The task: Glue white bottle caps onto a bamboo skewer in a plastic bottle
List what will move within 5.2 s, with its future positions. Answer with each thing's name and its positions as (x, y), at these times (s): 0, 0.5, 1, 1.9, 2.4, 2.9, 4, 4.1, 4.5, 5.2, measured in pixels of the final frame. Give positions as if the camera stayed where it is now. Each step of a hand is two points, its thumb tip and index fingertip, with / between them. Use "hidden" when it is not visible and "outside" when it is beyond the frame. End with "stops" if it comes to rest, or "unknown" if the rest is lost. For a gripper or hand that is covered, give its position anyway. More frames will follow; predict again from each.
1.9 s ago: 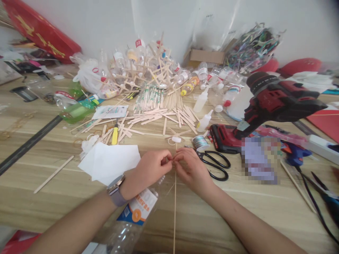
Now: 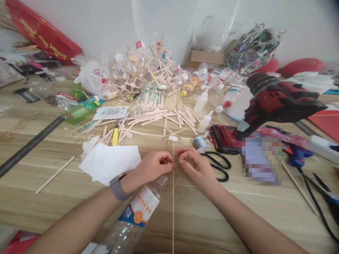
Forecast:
bamboo skewer with white bottle cap: (173, 192) (175, 192) (176, 192) (166, 194) (165, 192) (165, 193) (166, 190) (166, 190) (165, 192) (161, 193)
thin string: (176, 182) (179, 177) (180, 176) (179, 178) stops
left hand: (172, 167)/(173, 168) (174, 165)/(173, 167) (172, 164)/(169, 167) (174, 161)/(175, 165) (173, 162)/(172, 166) (173, 161)/(173, 165) (174, 162)/(175, 165) (174, 162)/(175, 165) (177, 162)/(175, 165) (176, 157)/(171, 160)
right hand: (181, 161)/(181, 166) (181, 162)/(184, 167) (187, 148)/(189, 155) (185, 149)/(189, 159) (183, 153)/(186, 163) (184, 152)/(187, 161) (183, 153)/(186, 163) (183, 153)/(187, 163) (183, 154)/(186, 163) (183, 153)/(182, 161)

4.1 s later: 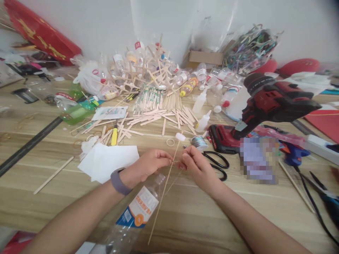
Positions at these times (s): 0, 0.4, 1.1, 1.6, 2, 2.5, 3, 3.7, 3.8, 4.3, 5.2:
bamboo skewer with white bottle cap: (165, 189) (164, 191) (160, 192) (165, 192) (191, 188) (197, 188) (195, 189) (182, 185) (179, 177) (171, 182) (172, 190)
thin string: (177, 177) (176, 178) (175, 178) (175, 180) (172, 184) (173, 186) (171, 186) (170, 190) stops
left hand: (173, 162)/(174, 164) (175, 162)/(173, 165) (174, 157)/(170, 160) (174, 157)/(171, 160) (173, 154)/(172, 155) (175, 155)/(177, 154) (168, 156)/(176, 156) (170, 158)/(171, 158) (169, 157)/(172, 158) (170, 158)/(170, 162) (170, 159)/(171, 163)
right hand: (182, 153)/(185, 162) (181, 153)/(184, 162) (181, 152)/(180, 160) (178, 155)/(178, 161) (176, 160)/(176, 165) (173, 164)/(173, 170) (175, 161)/(177, 169) (171, 163)/(179, 169) (173, 162)/(178, 168) (170, 162)/(173, 172) (176, 161)/(172, 160)

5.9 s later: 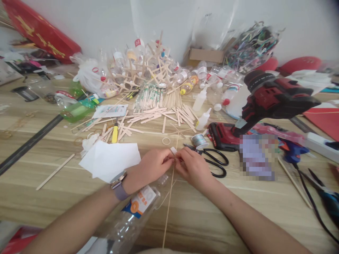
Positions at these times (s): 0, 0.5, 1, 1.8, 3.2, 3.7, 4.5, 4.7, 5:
thin string: (171, 188) (171, 185) (171, 182) (171, 187) (171, 183) (170, 181) stops
left hand: (171, 160)/(172, 164) (173, 159)/(171, 165) (172, 156)/(170, 163) (174, 158)/(174, 165) (172, 160)/(176, 161) (176, 158)/(172, 163) (175, 152)/(170, 157) (174, 153)/(170, 158) (171, 155)/(173, 160)
right hand: (177, 159)/(175, 162) (181, 151)/(179, 159) (185, 153)/(183, 154) (178, 158)/(177, 160) (178, 160)/(177, 162) (179, 158)/(177, 159) (186, 147)/(187, 153) (186, 145)/(189, 152) (184, 146)/(188, 155)

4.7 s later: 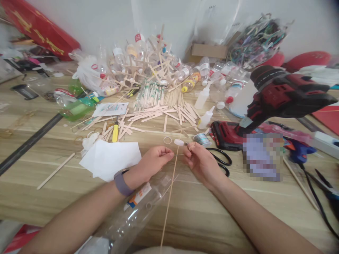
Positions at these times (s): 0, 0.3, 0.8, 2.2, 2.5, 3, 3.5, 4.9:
thin string: (174, 179) (173, 180) (171, 180) (167, 180) (167, 181) (167, 178) (167, 176) (179, 159)
left hand: (176, 153)/(172, 158) (173, 154)/(174, 160) (172, 154)/(172, 160) (173, 161)/(172, 165) (172, 161)/(171, 166) (171, 159)/(171, 165) (170, 158)/(177, 161) (173, 155)/(175, 160)
right hand: (188, 145)/(192, 152) (187, 146)/(190, 155) (183, 149)/(188, 158) (175, 161)/(172, 164) (176, 162)/(173, 164) (176, 158)/(174, 162) (179, 161)/(178, 167) (177, 156)/(180, 160)

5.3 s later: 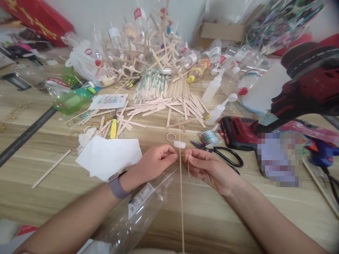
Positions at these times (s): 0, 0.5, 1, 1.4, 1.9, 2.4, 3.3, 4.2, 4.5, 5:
bamboo skewer with white bottle cap: (181, 188) (184, 187) (179, 186) (179, 185) (179, 186) (179, 187) (177, 187) (179, 187) (187, 187) (188, 188)
thin string: (188, 162) (181, 158) (179, 159) (177, 159) (176, 160) (176, 161) (176, 162) (181, 156) stops
right hand: (186, 157)/(189, 161) (184, 155)/(186, 163) (180, 159)/(183, 159) (178, 161)/(182, 161) (177, 161)/(181, 162) (177, 161)/(181, 163) (176, 162)/(177, 162) (188, 148)/(189, 154) (193, 145)/(195, 152) (194, 148)/(195, 153)

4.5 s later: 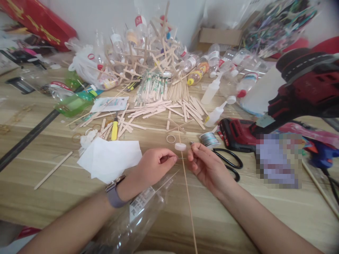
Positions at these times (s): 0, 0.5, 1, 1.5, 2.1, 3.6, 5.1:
bamboo skewer with white bottle cap: (187, 188) (188, 190) (188, 189) (189, 189) (188, 189) (188, 188) (194, 188)
thin string: (182, 158) (183, 159) (183, 160) (180, 163) (181, 163) (180, 166) (179, 169)
right hand: (192, 147)/(195, 153) (193, 149)/(195, 154) (192, 150)/(192, 155) (183, 159)/(182, 160) (186, 163)/(184, 168) (188, 165)/(184, 169) (180, 162)/(182, 165)

